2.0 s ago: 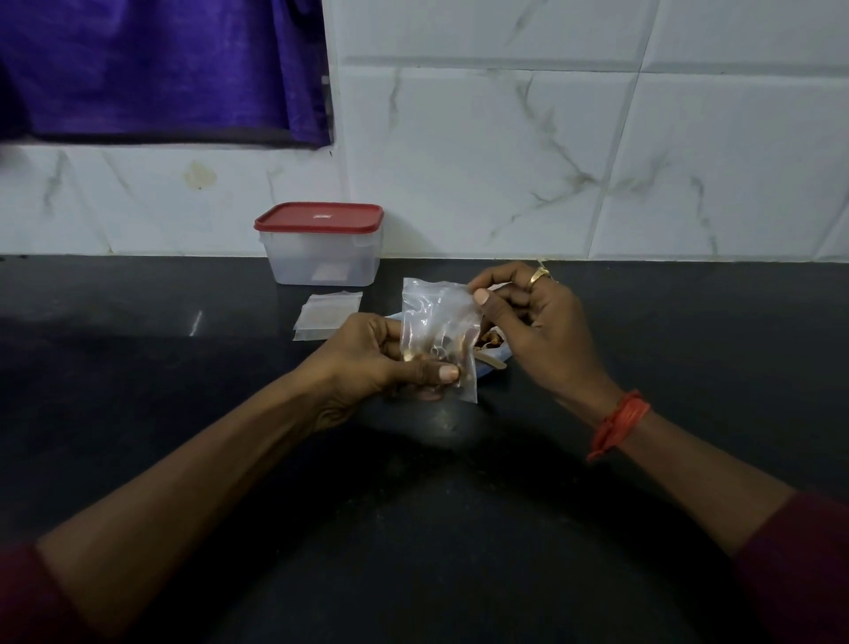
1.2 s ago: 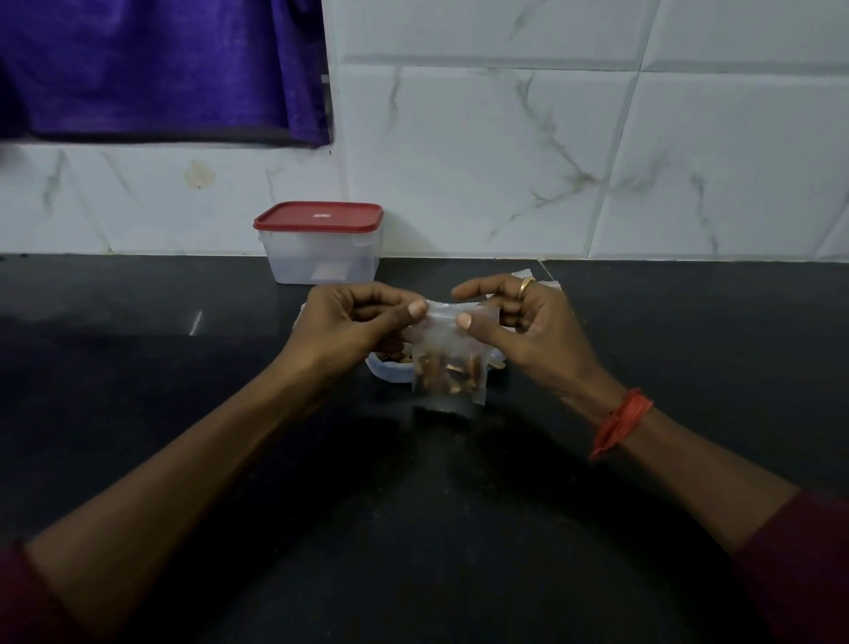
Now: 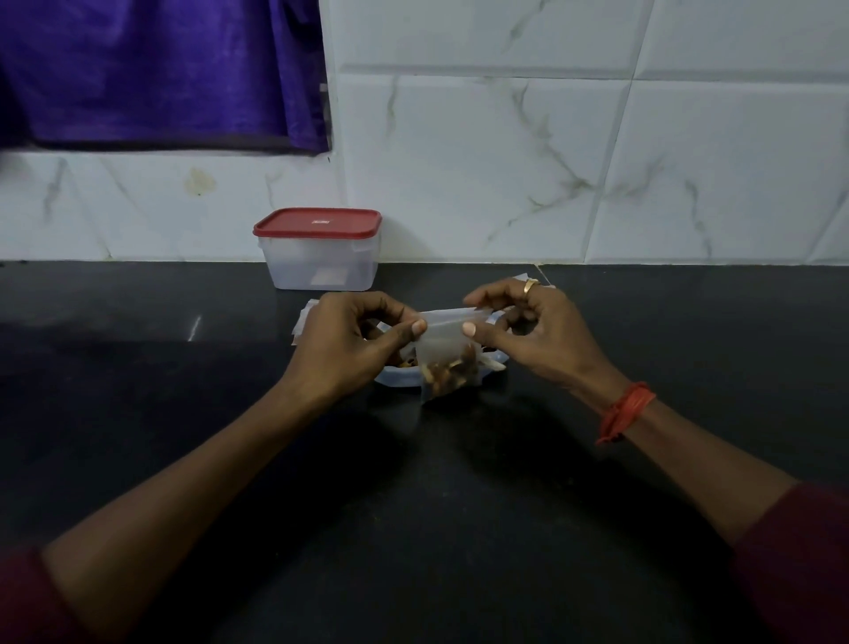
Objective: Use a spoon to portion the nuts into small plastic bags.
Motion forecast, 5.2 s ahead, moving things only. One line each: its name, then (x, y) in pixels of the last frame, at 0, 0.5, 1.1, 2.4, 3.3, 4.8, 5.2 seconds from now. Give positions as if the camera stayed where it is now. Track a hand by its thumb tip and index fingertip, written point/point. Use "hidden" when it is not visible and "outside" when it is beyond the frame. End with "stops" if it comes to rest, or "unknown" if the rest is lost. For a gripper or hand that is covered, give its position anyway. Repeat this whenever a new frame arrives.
small clear zip bag filled with nuts: (448, 353) (457, 362) (447, 335) (528, 296) hidden (547, 301) (547, 301)
small clear zip bag: (333, 318) (333, 318) (333, 318) (333, 318) (319, 289) (388, 290) (401, 307)
left hand: (419, 323)/(415, 323) (433, 334)/(430, 331) (411, 307)/(414, 306) (326, 281)/(321, 271) (314, 294)/(307, 286) (342, 261)/(355, 258) (362, 271)/(336, 237)
right hand: (462, 325)/(468, 303) (444, 330)/(447, 327) (470, 356)/(464, 315) (498, 273)/(513, 266) (456, 315)/(447, 299) (438, 316)/(442, 283) (445, 317)/(444, 291)

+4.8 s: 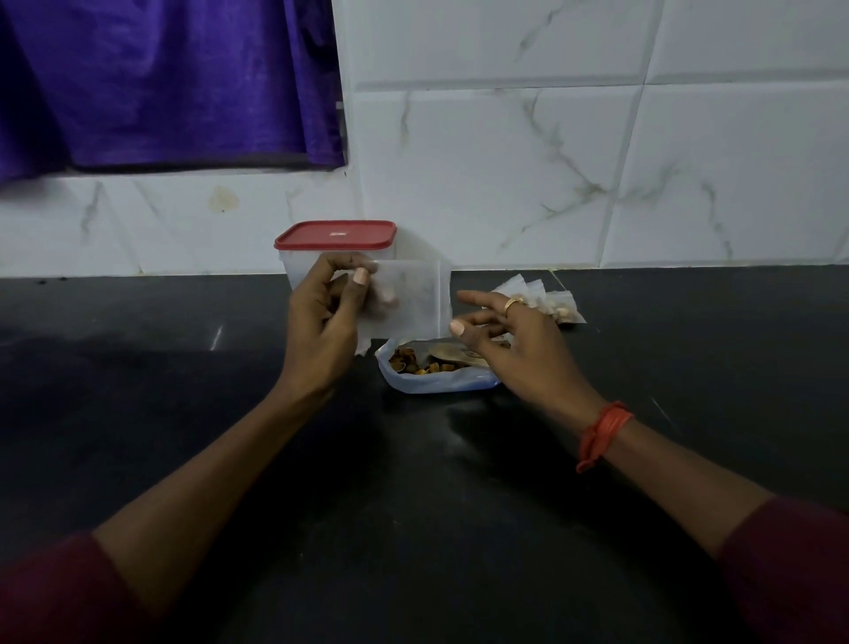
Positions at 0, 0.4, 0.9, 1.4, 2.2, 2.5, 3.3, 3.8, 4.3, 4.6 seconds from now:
small clear zip bag: (405, 300) (417, 317) (418, 324) (414, 316) (415, 322) (428, 335) (439, 346) (434, 353) stops
left hand: (359, 273)/(372, 270) (378, 282)/(353, 250) (436, 321)/(422, 323) (430, 323)/(429, 321) (437, 330)/(433, 336) (430, 337)/(424, 340) (464, 395)/(462, 299) (461, 384)/(455, 316) (459, 388)/(458, 318) (456, 395)/(459, 325)
right hand: (453, 324)/(456, 292) (459, 325)/(458, 299) (445, 342)/(439, 314) (437, 343)/(434, 316) (435, 351)/(440, 312) (460, 333)/(460, 328) (439, 356)/(430, 333) (460, 346)/(444, 364) (428, 369)/(421, 336) (436, 373)/(430, 357)

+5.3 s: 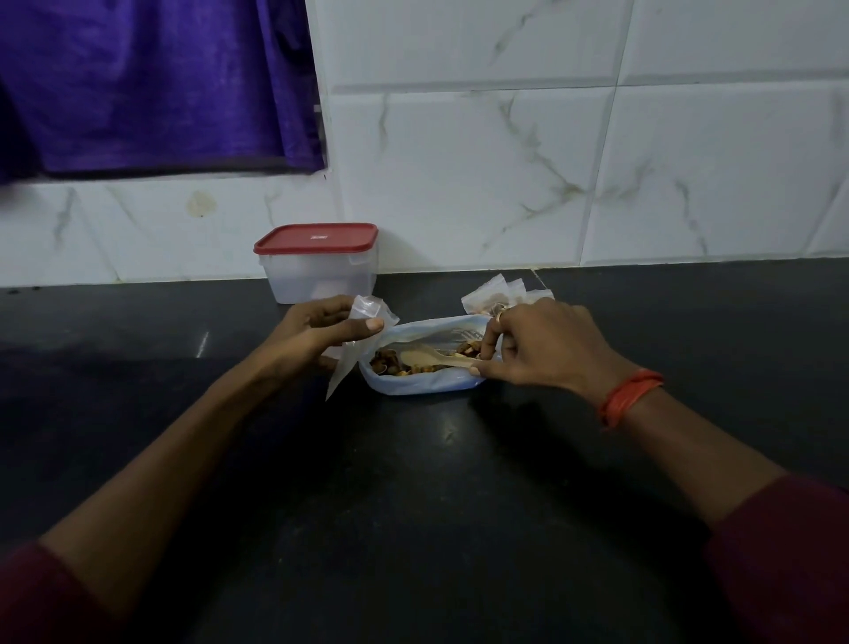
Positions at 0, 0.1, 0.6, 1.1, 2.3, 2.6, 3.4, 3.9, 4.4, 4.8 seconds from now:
small clear zip bag: (358, 340) (361, 342) (364, 329) (362, 323) (369, 342) stops
small wooden spoon: (440, 360) (442, 357) (428, 332) (414, 342) (410, 362) (417, 351) (437, 343) (449, 333) (453, 338) (450, 341)
left hand: (390, 326)/(385, 309) (382, 330)/(390, 312) (379, 315)/(381, 298) (366, 310)/(378, 295) (390, 339)/(403, 315) (400, 339)/(400, 316) (393, 341)/(399, 318) (401, 366)/(398, 318) stops
right hand: (466, 362)/(486, 347) (472, 358)/(483, 346) (448, 331)/(449, 322) (441, 335)/(435, 333) (448, 350)/(432, 357) (444, 338)/(433, 344) (470, 336)/(453, 341) (473, 330)/(469, 325) (469, 322)/(462, 320) (465, 325)/(462, 327)

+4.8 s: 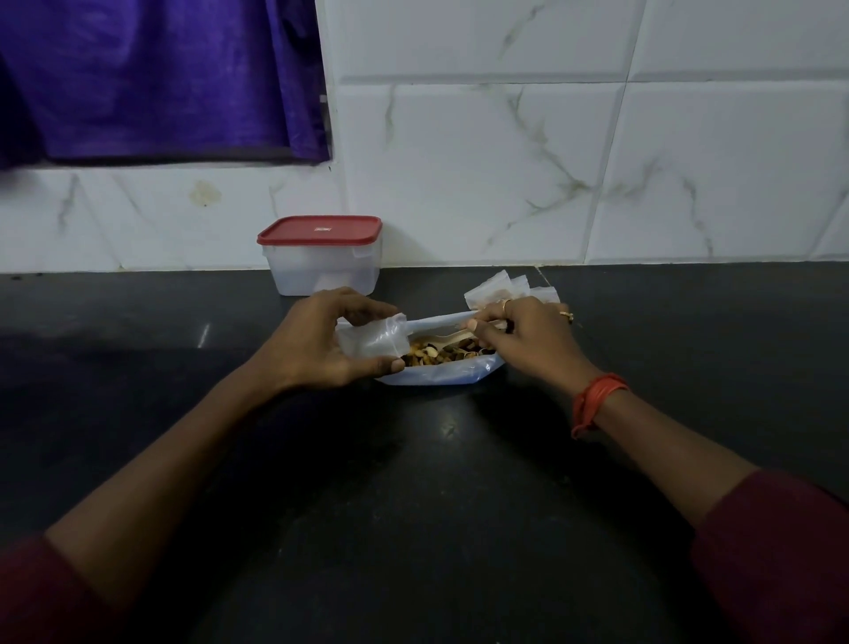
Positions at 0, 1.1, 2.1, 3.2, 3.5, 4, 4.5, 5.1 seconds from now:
small wooden spoon: (452, 336) (475, 327) (437, 299) (414, 342) (441, 329) (442, 345) (430, 336) (415, 341)
left hand: (399, 361)/(401, 310) (406, 362)/(400, 303) (398, 338)/(395, 286) (385, 331)/(383, 286) (388, 341)/(394, 303) (392, 351)/(395, 315) (387, 348)/(396, 311) (385, 343)/(392, 304)
right hand: (468, 320)/(465, 323) (501, 303)/(496, 308) (464, 298)/(452, 280) (449, 339)/(431, 339) (481, 317)/(460, 312) (479, 330)/(459, 328) (468, 329)/(448, 326) (453, 338)/(432, 336)

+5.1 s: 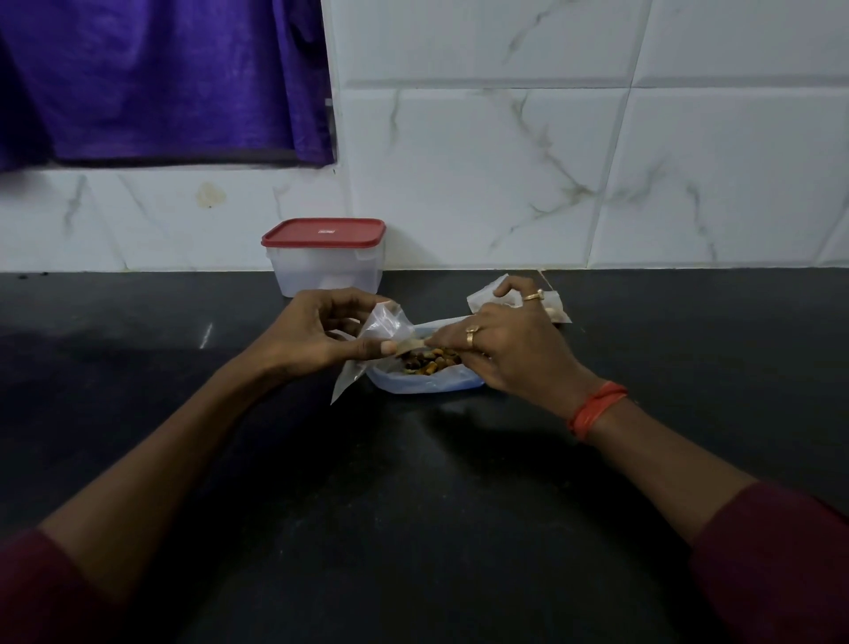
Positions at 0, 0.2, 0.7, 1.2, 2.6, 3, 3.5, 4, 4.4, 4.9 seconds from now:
small clear zip bag: (375, 339) (376, 339) (376, 340) (376, 348) (377, 352) (389, 352) (383, 344) (375, 324) (365, 318) (369, 329)
small wooden spoon: (418, 344) (435, 346) (434, 343) (459, 334) (473, 333) (455, 323) (434, 306) (453, 332) (440, 334) (436, 343)
left hand: (387, 345)/(395, 307) (386, 347)/(394, 308) (393, 348)/(396, 307) (393, 356)/(400, 313) (408, 361)/(398, 314) (419, 365)/(412, 312) (409, 344)/(401, 294) (390, 334)/(378, 272) (375, 329)/(373, 271) (378, 337)/(376, 298)
right hand: (455, 341)/(435, 339) (466, 335)/(450, 333) (467, 329)/(456, 328) (487, 325)/(476, 322) (499, 310)/(489, 312) (482, 299)/(468, 303) (466, 299)/(451, 283) (480, 316)/(470, 313) (466, 325)/(456, 317) (471, 326)/(451, 325)

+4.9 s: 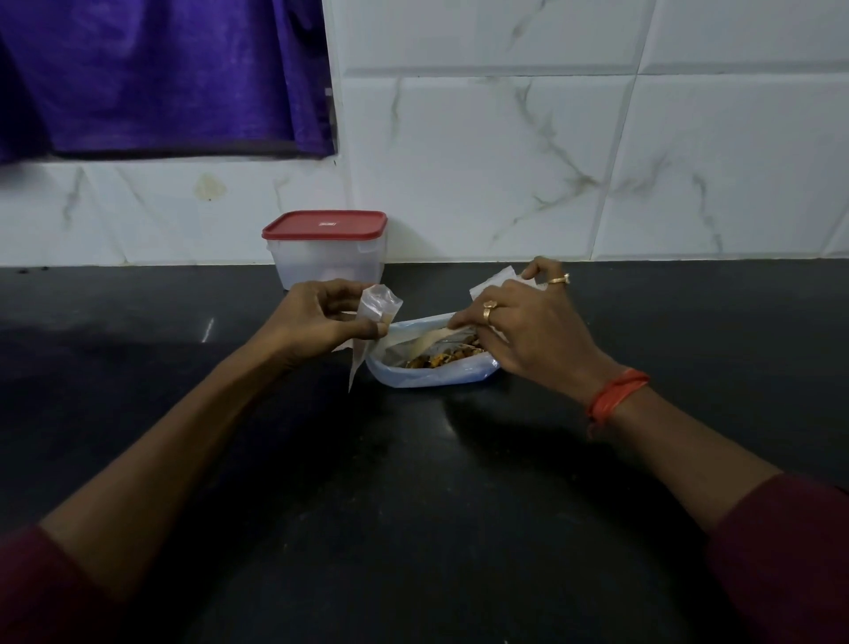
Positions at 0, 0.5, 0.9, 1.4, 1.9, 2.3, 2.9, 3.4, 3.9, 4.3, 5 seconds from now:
small clear zip bag: (371, 321) (379, 327) (379, 330) (380, 331) (382, 332) (384, 333) (383, 335) (383, 334) (393, 333) (388, 322) (372, 319)
small wooden spoon: (439, 336) (441, 342) (467, 324) (460, 322) (463, 332) (453, 345) (446, 349) (476, 323) (453, 304) (435, 287) (424, 331)
left hand: (381, 330)/(378, 290) (391, 336)/(396, 299) (395, 339)/(401, 305) (394, 339)/(402, 302) (394, 339)/(402, 303) (396, 340)/(406, 303) (398, 345)/(406, 302) (403, 342)/(403, 298) (420, 344)/(405, 278) (406, 329)/(394, 271) (389, 327)/(371, 271)
right hand: (475, 318)/(455, 318) (475, 325)/(454, 324) (500, 301)/(486, 301) (494, 306)/(480, 299) (494, 313)/(475, 312) (482, 324)/(459, 323) (471, 327)/(475, 349) (512, 293)/(510, 326) (481, 279)/(457, 284) (473, 287)/(460, 265) (464, 327)/(443, 318)

